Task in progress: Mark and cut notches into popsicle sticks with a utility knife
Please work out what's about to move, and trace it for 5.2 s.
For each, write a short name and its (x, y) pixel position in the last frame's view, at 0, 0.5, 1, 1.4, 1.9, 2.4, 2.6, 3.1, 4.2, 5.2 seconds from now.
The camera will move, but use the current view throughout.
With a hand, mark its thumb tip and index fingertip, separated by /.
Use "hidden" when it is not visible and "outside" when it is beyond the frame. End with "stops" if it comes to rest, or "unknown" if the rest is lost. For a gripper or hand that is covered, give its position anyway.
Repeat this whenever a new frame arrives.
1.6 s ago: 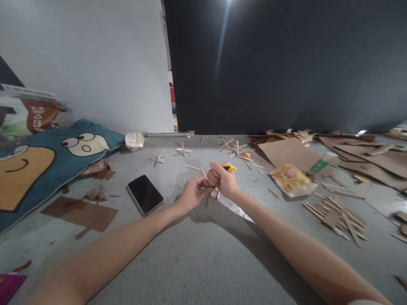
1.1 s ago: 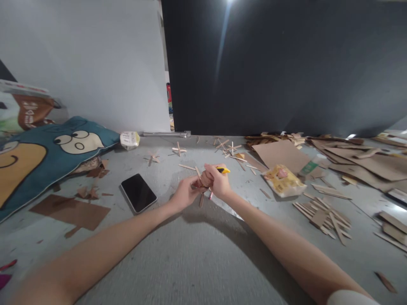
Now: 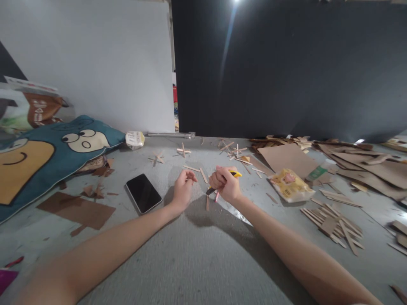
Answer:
short popsicle stick piece: (207, 202) (207, 202) (206, 202) (206, 200) (206, 197) (205, 195) (205, 194) hidden hidden (196, 173)
left hand: (191, 180)/(193, 177) (192, 181)/(194, 177) (208, 201)/(202, 206) (208, 198)/(203, 204) (207, 199)/(202, 206) (206, 199)/(203, 206) (204, 198)/(203, 205) (199, 184)/(197, 198) (198, 180)/(195, 195) (194, 178)/(197, 183)
right hand: (215, 165)/(227, 184) (211, 167)/(224, 184) (212, 168)/(224, 187) (218, 164)/(228, 182) (221, 167)/(230, 188) (215, 168)/(224, 184) (216, 167)/(225, 185) (213, 173)/(222, 190) (215, 168)/(224, 186) (231, 165)/(219, 166)

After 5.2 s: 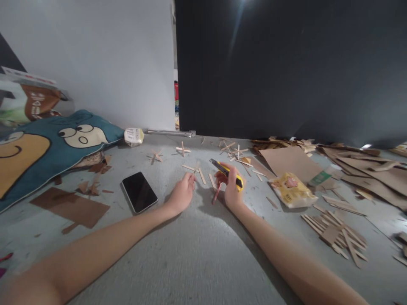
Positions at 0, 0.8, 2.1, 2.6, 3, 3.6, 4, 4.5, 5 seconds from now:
yellow and black utility knife: (230, 174) (219, 189) (222, 187) (218, 191) (217, 191) (226, 176) (225, 178) (223, 189) (222, 193)
short popsicle stick piece: (193, 174) (195, 171) (198, 174) (199, 176) (198, 178) (197, 176) (196, 174) (204, 189) (204, 191)
left hand: (192, 178)/(195, 183) (196, 179)/(199, 173) (195, 177)/(197, 182) (196, 176)/(196, 185) (196, 177)/(194, 187) (195, 174)/(195, 184) (194, 173)/(195, 182) (203, 188)/(200, 195) (203, 196)/(203, 194)
right hand: (230, 167)/(218, 167) (207, 180)/(203, 178) (210, 179)/(203, 179) (208, 182)/(200, 184) (206, 184)/(199, 185) (213, 169)/(208, 175) (211, 170)/(205, 175) (208, 181)/(208, 190) (210, 186)/(213, 196)

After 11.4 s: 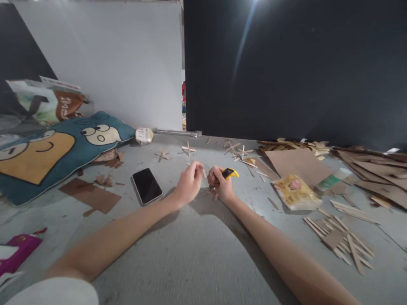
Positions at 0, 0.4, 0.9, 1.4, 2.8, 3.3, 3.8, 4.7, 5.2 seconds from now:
yellow and black utility knife: (225, 175) (225, 176) (225, 178) (223, 179) (234, 176) (236, 173) (238, 173) (228, 179) (231, 202)
short popsicle stick piece: (205, 187) (205, 187) (205, 187) (205, 187) (205, 187) (205, 187) (205, 187) (205, 187) (204, 179)
left hand: (200, 170)/(204, 169) (201, 191)/(204, 179) (202, 192)/(204, 180) (203, 192)/(203, 180) (204, 191)/(203, 180) (204, 191)/(203, 180) (196, 190)/(201, 183) (191, 187)/(195, 187) (202, 180)/(207, 183)
right hand: (212, 166)/(214, 180) (209, 170)/(211, 180) (209, 169)/(217, 183) (208, 169)/(215, 185) (222, 169)/(229, 181) (221, 168)/(228, 179) (238, 158)/(230, 171) (212, 168)/(211, 165) (215, 191)/(212, 183)

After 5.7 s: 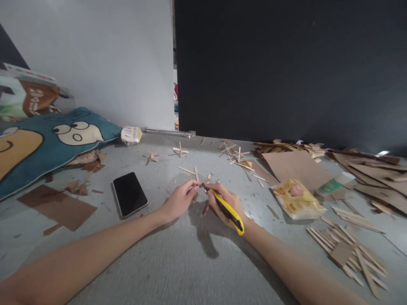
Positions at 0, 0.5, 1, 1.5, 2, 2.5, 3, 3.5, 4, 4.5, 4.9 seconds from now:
yellow and black utility knife: (225, 208) (224, 208) (223, 207) (233, 192) (232, 203) (227, 204) (228, 203) (224, 203) (223, 207) (221, 209) (220, 211)
left hand: (200, 186)/(203, 191) (197, 190)/(201, 194) (194, 191)/(197, 192) (193, 188)/(196, 189) (198, 182)/(201, 189) (199, 185)/(202, 189) (201, 192)/(202, 188) (202, 195)/(200, 190) (200, 194)/(199, 187) (199, 192)/(197, 187) (200, 190)/(196, 186)
right hand: (208, 194)/(204, 189) (208, 194)/(203, 192) (204, 193)/(201, 193) (211, 184)/(208, 186) (211, 187)/(209, 187) (209, 189)/(206, 187) (208, 188)/(206, 186) (206, 191)/(204, 188) (205, 192)/(202, 190) (202, 195)/(199, 190) (202, 195)/(199, 192)

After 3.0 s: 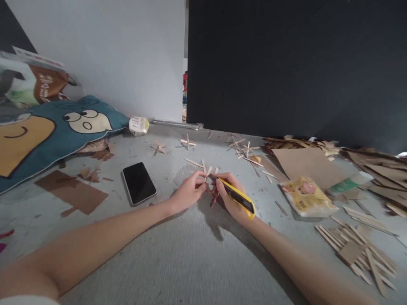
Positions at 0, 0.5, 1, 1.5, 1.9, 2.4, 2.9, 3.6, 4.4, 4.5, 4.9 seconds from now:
yellow and black utility knife: (235, 196) (232, 195) (230, 199) (228, 201) (227, 203) (228, 203) (235, 198) (240, 186) stops
right hand: (216, 180)/(213, 179) (214, 183)/(211, 181) (212, 184)/(209, 182) (210, 187)/(207, 182) (210, 187)/(206, 183) (211, 186)/(208, 183) (215, 181)/(212, 182) (221, 176)/(214, 177) (222, 174)/(220, 177) stops

